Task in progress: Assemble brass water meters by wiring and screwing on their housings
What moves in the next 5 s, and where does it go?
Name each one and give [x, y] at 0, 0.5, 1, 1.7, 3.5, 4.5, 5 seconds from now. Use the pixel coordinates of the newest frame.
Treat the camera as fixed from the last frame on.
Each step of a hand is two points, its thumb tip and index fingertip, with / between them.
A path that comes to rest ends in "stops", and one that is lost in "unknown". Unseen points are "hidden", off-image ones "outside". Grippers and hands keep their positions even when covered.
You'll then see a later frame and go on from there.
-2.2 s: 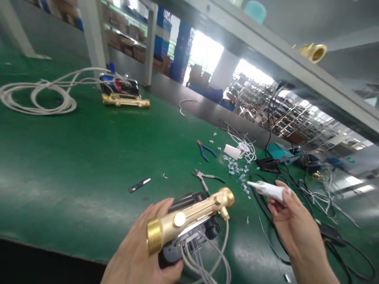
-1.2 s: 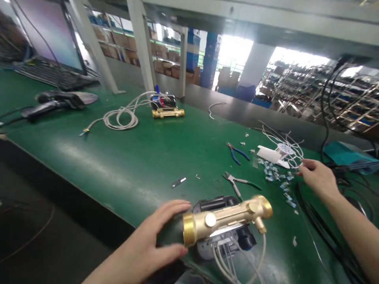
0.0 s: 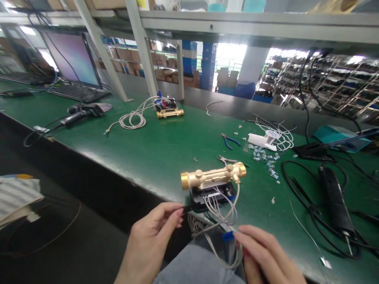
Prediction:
small black clamp strip: [186, 207] [209, 197] [209, 194] [205, 198] [201, 196] [202, 196] [207, 204]
left hand: [181, 212]/[182, 209] [205, 199]/[209, 200] [205, 199]/[211, 196] [197, 211]/[208, 195] [199, 210]/[207, 212] [201, 208]/[208, 212] [205, 215]/[210, 212]
right hand: [251, 249]/[235, 236] [216, 232]/[212, 203] [218, 231]/[212, 200] [215, 227]/[211, 197] [211, 151]/[207, 154] [240, 151]/[237, 154] [197, 162]/[198, 161]

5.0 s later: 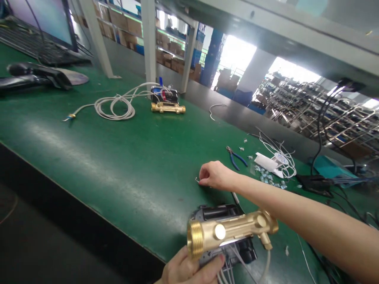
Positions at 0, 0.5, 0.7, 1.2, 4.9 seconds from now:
small silver screw: [198, 181] [203, 183] [221, 191] [225, 273] hidden
black electric screwdriver: [360, 271] [360, 271] [360, 271] [360, 271] outside
left hand: [210, 277]/[217, 272] [214, 282]/[216, 282] outside outside/[224, 276] [221, 283]/[224, 279]
right hand: [201, 184]/[201, 182] [206, 181]/[205, 183] [225, 194]/[224, 195] [232, 283]/outside unknown

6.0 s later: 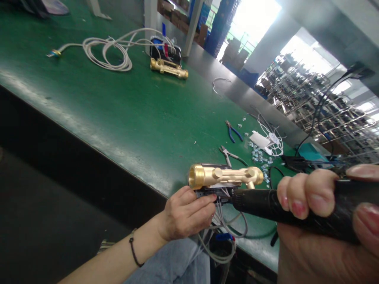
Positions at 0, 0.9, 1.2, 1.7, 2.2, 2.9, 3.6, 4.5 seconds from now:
black electric screwdriver: [317, 207] [324, 208] [327, 218] [331, 218] [321, 217] [317, 215] [316, 217] [298, 184]
left hand: [212, 214]/[215, 208] [214, 211]/[222, 204] stops
right hand: [369, 216]/[365, 178] [364, 194]/[357, 179] unknown

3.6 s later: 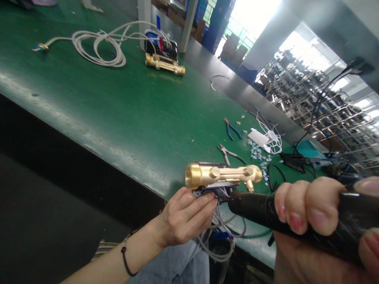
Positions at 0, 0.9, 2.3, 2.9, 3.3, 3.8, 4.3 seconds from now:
brass water meter with black housing and cables: [220, 182] [219, 185] [206, 174] stops
small silver screw: [192, 140] [192, 140] [193, 139] [171, 151] [203, 186] [203, 187] [187, 183]
black electric screwdriver: [317, 219] [298, 183] outside outside outside outside [313, 201]
left hand: [210, 212]/[218, 203] [210, 212]/[217, 204] [199, 127]/[196, 123] [176, 151]/[172, 153] [206, 187]/[206, 190] [206, 189]/[206, 192] [182, 192]/[189, 184]

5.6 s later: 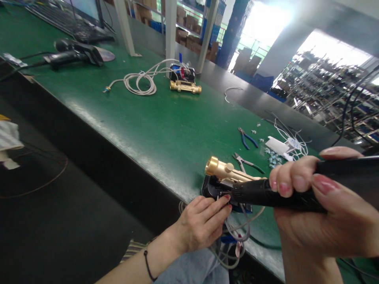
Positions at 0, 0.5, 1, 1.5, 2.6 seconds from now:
black electric screwdriver: [311, 187] [312, 186] [315, 185] [318, 189] [322, 157]
right hand: [312, 178]/[334, 158] [311, 177]/[328, 158] [309, 173]/[327, 158] [315, 177]/[332, 158] [249, 163]/[255, 143]

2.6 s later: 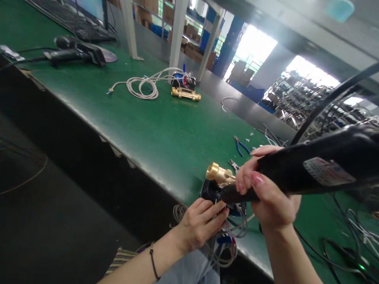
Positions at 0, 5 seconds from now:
brass water meter with black housing and cables: [224, 185] [135, 276]
left hand: [224, 224]/[229, 215] [103, 198]/[148, 207]
right hand: [251, 172]/[255, 156] outside/[225, 260]

